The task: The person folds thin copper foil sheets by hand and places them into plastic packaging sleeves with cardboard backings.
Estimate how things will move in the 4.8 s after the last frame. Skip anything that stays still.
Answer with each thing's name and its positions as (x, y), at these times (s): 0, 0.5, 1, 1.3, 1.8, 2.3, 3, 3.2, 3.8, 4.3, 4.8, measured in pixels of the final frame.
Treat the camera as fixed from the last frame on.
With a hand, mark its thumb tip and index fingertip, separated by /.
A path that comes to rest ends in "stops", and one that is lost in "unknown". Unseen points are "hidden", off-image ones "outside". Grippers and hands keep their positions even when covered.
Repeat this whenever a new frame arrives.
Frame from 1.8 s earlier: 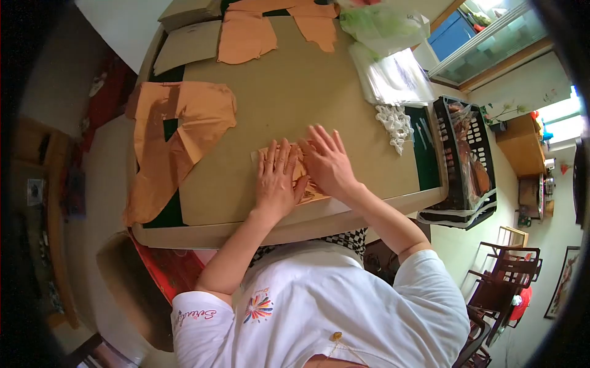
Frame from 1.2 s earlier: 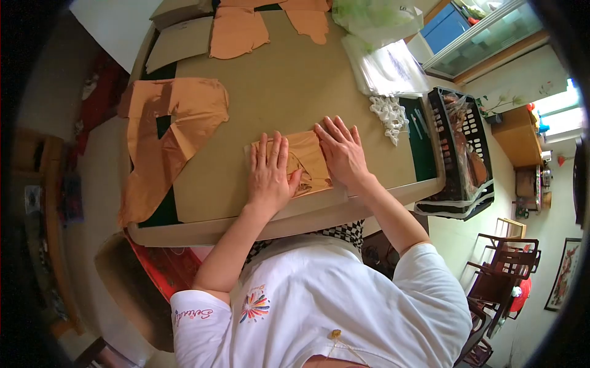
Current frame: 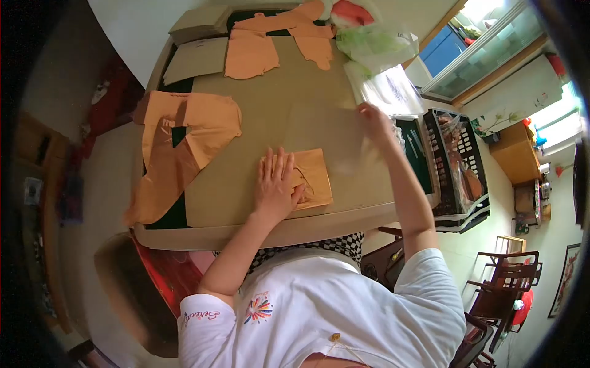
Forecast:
folded copper foil sheet: (300, 180) (301, 187) (301, 166) stops
translucent backing sheet: (327, 136) (299, 168) stops
left hand: (301, 185)/(290, 153) (275, 181)/(266, 156) (266, 187)/(264, 162) (263, 161)/(262, 145) (270, 145)/(268, 138) (266, 146)/(265, 139) (280, 139)/(273, 146) (281, 143)/(273, 149) (274, 146)/(272, 141) (285, 158)/(285, 146) (292, 174)/(277, 148)
right hand: (363, 115)/(359, 112) (325, 181)/(319, 161) (334, 188)/(314, 172) (322, 165)/(312, 146) (299, 158)/(292, 142) stops

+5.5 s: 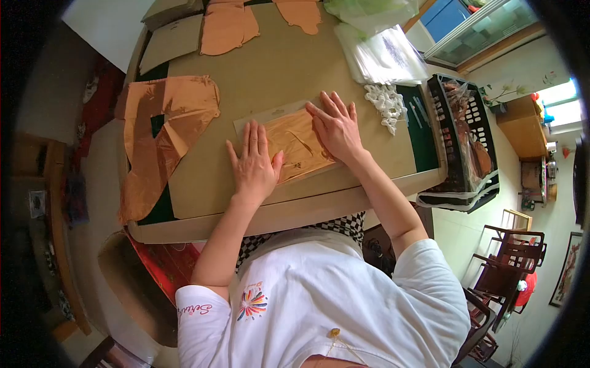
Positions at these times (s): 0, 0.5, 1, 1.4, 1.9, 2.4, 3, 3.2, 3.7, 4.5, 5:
folded copper foil sheet: (293, 146) (293, 146) (293, 146) (293, 146) (293, 146) (295, 144) (300, 140) (299, 138) (297, 134) stops
left hand: (280, 154)/(258, 125) (278, 150)/(257, 122) (255, 139)/(242, 114) (291, 146)/(273, 115) (283, 149)/(267, 118) (303, 157)/(301, 125) (302, 157)/(300, 128) (293, 148)/(293, 123) (289, 146)/(288, 122) stops
right hand: (315, 120)/(310, 104) (295, 135)/(290, 114) (295, 135)/(290, 113) (295, 138)/(293, 112) (300, 138)/(298, 112) (313, 142)/(307, 122) (332, 176)/(318, 164) (331, 179)/(310, 174) (318, 169)/(299, 160) (322, 181)/(301, 176) (300, 155)/(293, 147)

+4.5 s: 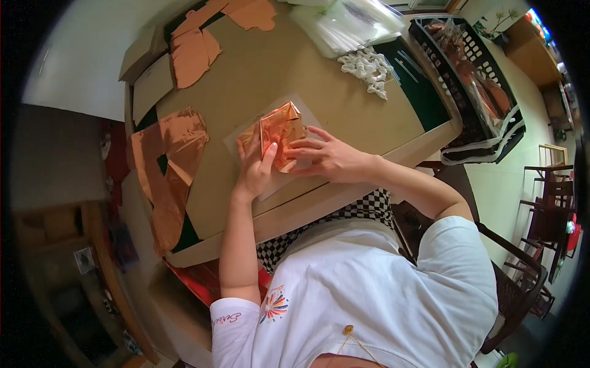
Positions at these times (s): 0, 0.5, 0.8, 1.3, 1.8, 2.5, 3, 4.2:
left hand: (273, 147)/(270, 127) (274, 148)/(269, 126) (282, 150)/(283, 128) (279, 148)/(274, 124) (285, 153)/(277, 126) (299, 162)/(284, 128) (304, 147)/(288, 113) (300, 143)/(284, 113)
right hand: (318, 172)/(294, 174) (289, 153)/(280, 147) (311, 141)/(300, 130) (339, 116)/(339, 112) (294, 161)/(285, 145) (300, 137)/(289, 118) (320, 119)/(301, 107) (285, 100)/(284, 94)

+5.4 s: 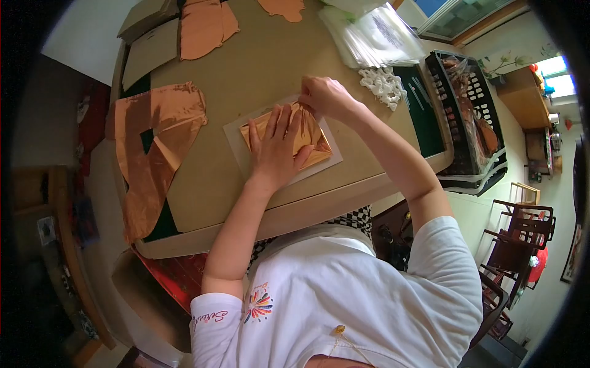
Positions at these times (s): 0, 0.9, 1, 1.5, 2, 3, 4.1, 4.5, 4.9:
clear plastic sleeve with printed text: hidden hidden hidden hidden hidden (381, 32) (266, 71) (261, 77) (261, 77)
left hand: (307, 147)/(296, 111) (309, 146)/(297, 112) (309, 146)/(297, 111) (307, 147)/(297, 112) (293, 152)/(272, 113) unknown
right hand: (305, 96)/(305, 94) (319, 120)/(315, 97) (323, 132)/(315, 110) (331, 141)/(320, 119) (299, 127)/(295, 102) (380, 35)/(381, 33) (296, 99)/(291, 90) (291, 105)/(286, 94) (315, 131)/(301, 124)

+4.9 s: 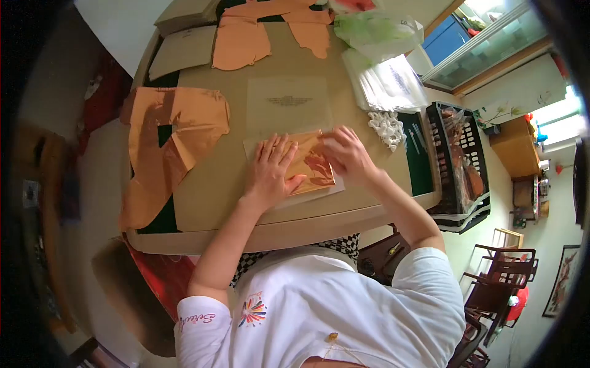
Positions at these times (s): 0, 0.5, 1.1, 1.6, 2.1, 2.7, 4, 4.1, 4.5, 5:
folded copper foil sheet: (298, 166) (298, 163) (298, 164) (304, 166) (307, 163) (302, 148) (287, 125) (287, 125) (286, 138) (288, 135)
translucent backing sheet: (295, 167) (295, 165) (297, 168) (303, 170) (306, 168) (302, 154) (285, 129) (285, 127) (284, 137) (286, 133)
clear plastic sleeve with printed text: (289, 103) (289, 103) (287, 104) (288, 107) (292, 109) (291, 108) (284, 120) (284, 124) (283, 133) (285, 128)
left hand: (301, 176)/(295, 144) (301, 176)/(294, 143) (263, 142)/(268, 128) (260, 138)/(261, 136) (260, 139)/(263, 134) (273, 138)/(273, 128) (292, 148)/(299, 145) (295, 151)/(302, 149) (296, 195)/(297, 191) (284, 166)/(291, 143)
right hand: (327, 159)/(318, 150) (331, 201)/(319, 194) (316, 187)/(302, 167) (323, 188)/(309, 169) (325, 185)/(315, 167) (324, 171)/(312, 152) (298, 157)/(298, 149) (296, 155)/(296, 147) (316, 172)/(314, 169) (382, 129)/(384, 125)

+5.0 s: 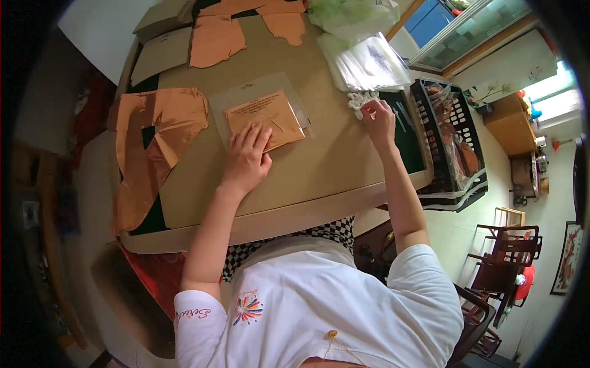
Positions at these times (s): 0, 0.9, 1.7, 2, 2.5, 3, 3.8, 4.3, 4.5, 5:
folded copper foil sheet: (265, 122) (261, 121) (260, 125) (258, 123) (258, 136) stops
translucent backing sheet: (263, 121) (259, 120) (258, 123) (256, 122) (258, 135) stops
clear plastic sleeve with printed text: (261, 116) (257, 116) (257, 119) (255, 119) (257, 135) stops
thin clear plastic straw: hidden hidden hidden hidden hidden (399, 116) (260, 187) hidden hidden hidden
left hand: (264, 154)/(268, 130) (259, 148)/(263, 129) (283, 184)/(285, 166) (283, 184)/(284, 165) (281, 192)/(284, 176) (290, 174)/(293, 151) (259, 205)/(258, 190) (254, 202)/(245, 187) (249, 191)/(237, 169) (241, 183)/(235, 168)
right hand: (363, 109)/(365, 105) (274, 161)/(269, 145) (295, 144)/(291, 137) (290, 149)/(284, 142) (295, 153)/(292, 148) (403, 122)/(404, 119) (276, 193)/(277, 187) (262, 183)/(258, 170) (269, 173)/(256, 157) (280, 160)/(276, 142)

